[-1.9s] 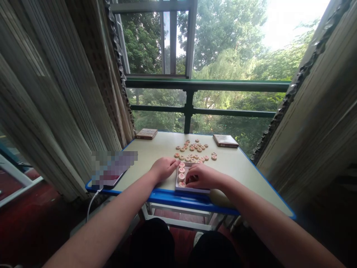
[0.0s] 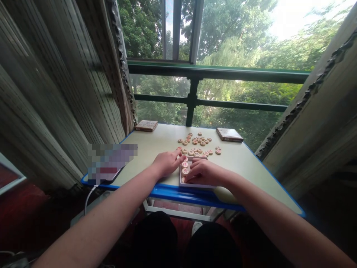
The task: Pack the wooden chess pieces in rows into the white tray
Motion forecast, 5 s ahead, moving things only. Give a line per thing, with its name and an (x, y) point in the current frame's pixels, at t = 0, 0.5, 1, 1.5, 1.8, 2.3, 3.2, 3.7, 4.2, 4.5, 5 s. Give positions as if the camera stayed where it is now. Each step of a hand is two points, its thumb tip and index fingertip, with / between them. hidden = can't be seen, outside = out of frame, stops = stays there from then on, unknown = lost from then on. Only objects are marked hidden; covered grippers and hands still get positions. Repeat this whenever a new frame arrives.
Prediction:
left hand: (186, 156)/(181, 158) (186, 156)/(181, 158) (186, 155)/(181, 159) (185, 156)/(181, 158) (185, 156)/(182, 159) (185, 156)/(182, 159) (177, 149)/(176, 151) (178, 153)/(176, 156) (177, 154)/(176, 156) stops
right hand: (187, 182)/(185, 184) (189, 181)/(189, 181) (190, 174)/(191, 175) (189, 174)/(188, 171) (189, 173)/(189, 171) (190, 174)/(187, 172) (211, 151)/(208, 151) (209, 152)/(208, 151) (208, 154)/(205, 152) stops

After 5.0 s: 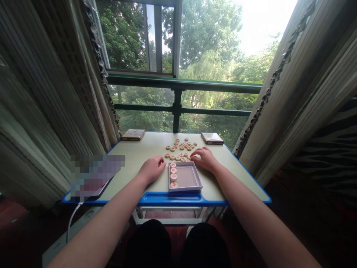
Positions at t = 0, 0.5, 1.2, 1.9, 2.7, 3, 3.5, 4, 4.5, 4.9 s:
round wooden chess piece: hidden hidden (190, 156) (191, 157) (180, 169) (177, 180) (175, 182) stops
left hand: (165, 162)/(164, 165) (165, 162)/(164, 165) (166, 150)/(166, 152) (168, 155)/(168, 154) (167, 152)/(168, 154) (168, 150)/(166, 156) (169, 147)/(167, 155) (169, 146)/(167, 155) (169, 146)/(168, 155) (166, 154)/(167, 152)
right hand: (191, 157)/(191, 156) (193, 157)/(191, 157) (194, 156)/(190, 155) (195, 156)/(191, 154) (180, 171)/(177, 167) (177, 184)/(175, 181) (175, 184)/(172, 186) (176, 180)/(174, 182) (177, 179)/(174, 181) (188, 157)/(186, 159)

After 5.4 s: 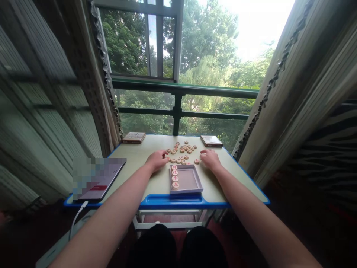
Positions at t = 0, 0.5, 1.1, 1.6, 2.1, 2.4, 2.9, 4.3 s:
right hand: (202, 154)/(200, 152) (198, 157)/(195, 155) (199, 157)/(196, 158) (196, 157)/(195, 157) (192, 161)/(189, 162) (191, 162)/(187, 162) (189, 162)/(187, 161) (177, 145)/(175, 143)

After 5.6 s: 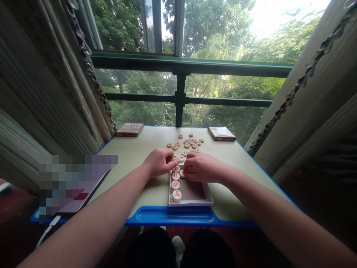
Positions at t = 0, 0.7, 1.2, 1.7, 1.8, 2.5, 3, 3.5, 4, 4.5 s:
left hand: (179, 162)/(168, 164) (177, 163)/(167, 165) (177, 162)/(167, 165) (176, 154)/(166, 162) (175, 152)/(165, 161) (176, 141)/(166, 156) (182, 155)/(170, 161) (169, 147)/(171, 146) (167, 154)/(175, 149) (169, 154)/(174, 155)
right hand: (187, 174)/(186, 173) (184, 175)/(183, 172) (185, 177)/(185, 177) (190, 155)/(186, 156) (196, 147)/(192, 147) (206, 163)/(207, 159) (204, 163)/(205, 159) (203, 153)/(200, 152) (192, 152)/(187, 147) (192, 149)/(188, 150)

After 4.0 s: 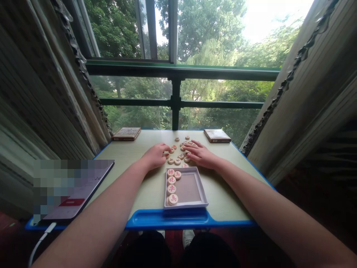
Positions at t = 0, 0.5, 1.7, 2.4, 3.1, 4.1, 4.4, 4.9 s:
round wooden chess piece: hidden (186, 152) (182, 147) stops
left hand: (164, 156)/(172, 151) (165, 156)/(171, 157) (180, 146)/(180, 147) (181, 148)/(181, 150) (179, 148)/(180, 151) (180, 149)/(180, 151) (181, 148)/(181, 149) (180, 147)/(180, 147)
right hand: (188, 154)/(183, 149) (188, 150)/(185, 152) (183, 149)/(183, 142) (181, 151)/(181, 146) (181, 154)/(180, 147) (181, 154)/(181, 149) stops

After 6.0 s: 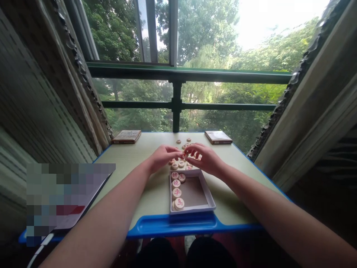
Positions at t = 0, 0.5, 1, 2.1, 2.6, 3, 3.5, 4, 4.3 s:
round wooden chess piece: (184, 155) (183, 154) (184, 154) (185, 161) (182, 174) stops
left hand: (184, 155)/(184, 157) (182, 154)/(184, 156) (183, 156)/(184, 156) (177, 152)/(181, 154) (174, 153)/(179, 153) (173, 153)/(178, 154) (173, 154)/(178, 154) (170, 156)/(174, 154) (167, 155)/(171, 149)
right hand: (186, 159)/(185, 153) (187, 159)/(185, 154) (188, 157)/(184, 152) (188, 165)/(184, 160) (187, 178)/(178, 174) (186, 177)/(177, 172) (188, 178)/(179, 175) (192, 157)/(188, 157) (196, 153)/(192, 153)

